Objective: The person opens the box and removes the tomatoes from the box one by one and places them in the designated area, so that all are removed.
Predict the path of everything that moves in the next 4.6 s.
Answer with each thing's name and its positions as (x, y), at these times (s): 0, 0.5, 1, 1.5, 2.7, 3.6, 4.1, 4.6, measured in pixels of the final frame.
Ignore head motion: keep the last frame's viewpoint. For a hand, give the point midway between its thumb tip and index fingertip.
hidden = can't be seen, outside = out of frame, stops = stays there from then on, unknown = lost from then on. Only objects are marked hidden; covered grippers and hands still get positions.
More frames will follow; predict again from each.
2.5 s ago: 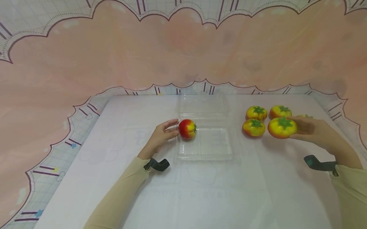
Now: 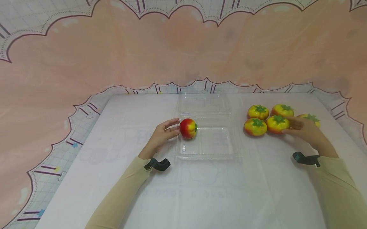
right hand: (278, 124) (277, 124) (277, 125) (277, 126) (276, 125) (280, 124) (284, 123) (285, 118)

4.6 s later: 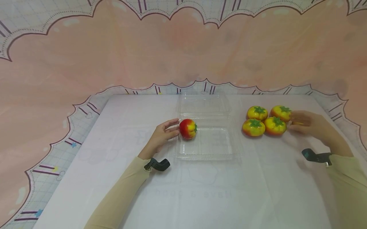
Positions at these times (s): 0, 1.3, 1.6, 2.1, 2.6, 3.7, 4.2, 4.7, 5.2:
right hand: (283, 120) (265, 113) (257, 112) (243, 113) (223, 114) (189, 123) stops

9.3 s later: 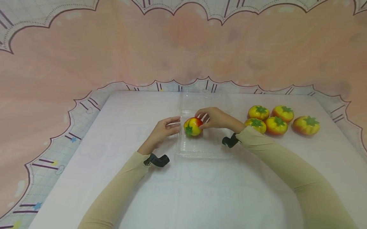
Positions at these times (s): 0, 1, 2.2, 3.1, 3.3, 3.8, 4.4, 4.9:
right hand: (193, 124) (194, 124) (192, 126) (192, 127) (191, 128) (190, 129) stops

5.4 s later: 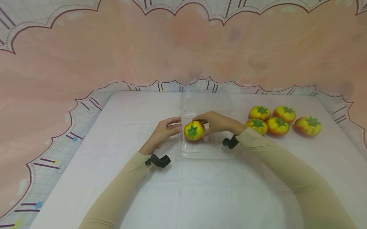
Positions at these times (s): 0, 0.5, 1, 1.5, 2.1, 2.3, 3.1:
yellow-red tomato: (194, 131) (197, 129) (204, 125) (215, 123) (230, 121) (237, 120) (261, 119)
right hand: (192, 129) (195, 128) (203, 124) (215, 122) (228, 120) (237, 119) (262, 119)

